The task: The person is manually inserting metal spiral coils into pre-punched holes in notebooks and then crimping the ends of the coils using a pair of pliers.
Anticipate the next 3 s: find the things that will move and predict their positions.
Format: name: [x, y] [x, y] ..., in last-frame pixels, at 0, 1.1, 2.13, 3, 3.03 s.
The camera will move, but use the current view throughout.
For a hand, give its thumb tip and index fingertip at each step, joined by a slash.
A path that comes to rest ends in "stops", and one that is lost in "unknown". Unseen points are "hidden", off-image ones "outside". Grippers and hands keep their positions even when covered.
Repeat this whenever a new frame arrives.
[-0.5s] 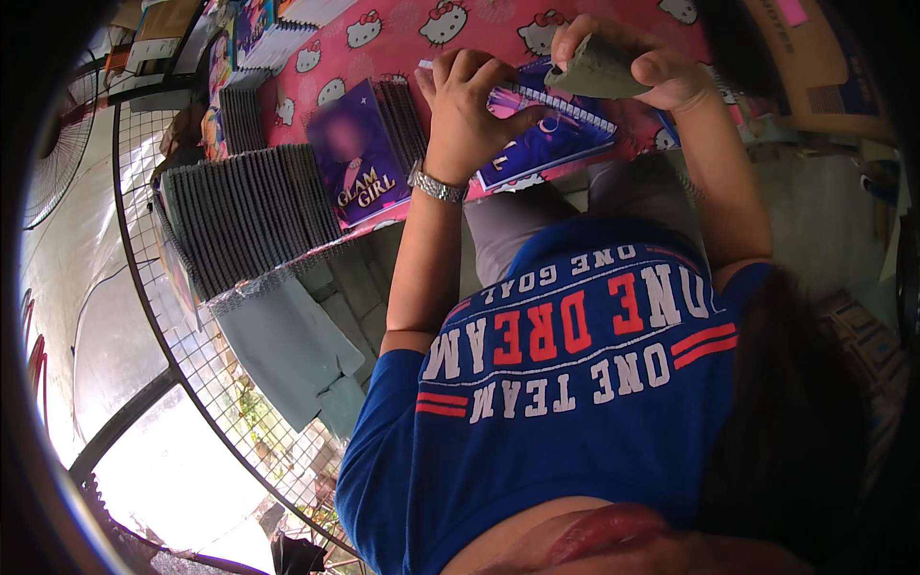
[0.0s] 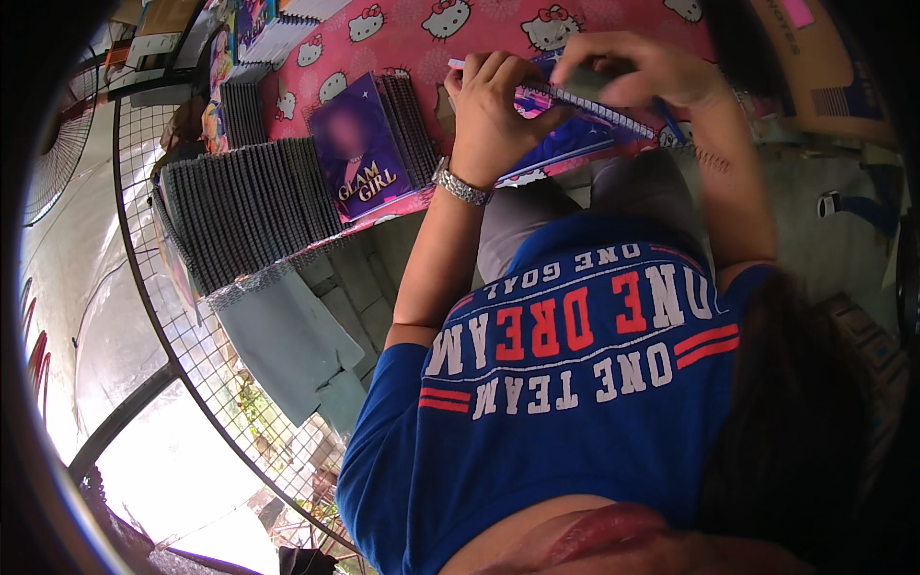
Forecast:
purple Glam Girl notebook: [563, 103] [559, 83] [551, 60] [365, 146] [363, 147]
dark gray-green pad: [604, 72] [595, 17] hidden [609, 24] [609, 24]
blue-handled pliers: [668, 119] [668, 119] [551, 150] [666, 89] [666, 89]
white flat strip: [459, 65] hidden hidden [485, 106] [482, 107]
metal spiral coil: [640, 126] [558, 61] [538, 46] [399, 135] [396, 136]
left hand: [559, 110]/[535, 79] [489, 78]/[472, 65] [478, 100]/[469, 85] [351, 139]/[320, 132] [350, 137]/[320, 131]
right hand: [605, 104]/[562, 80] [587, 34]/[575, 6] [554, 160]/[530, 125] [532, 84]/[524, 57] [515, 91]/[509, 63]

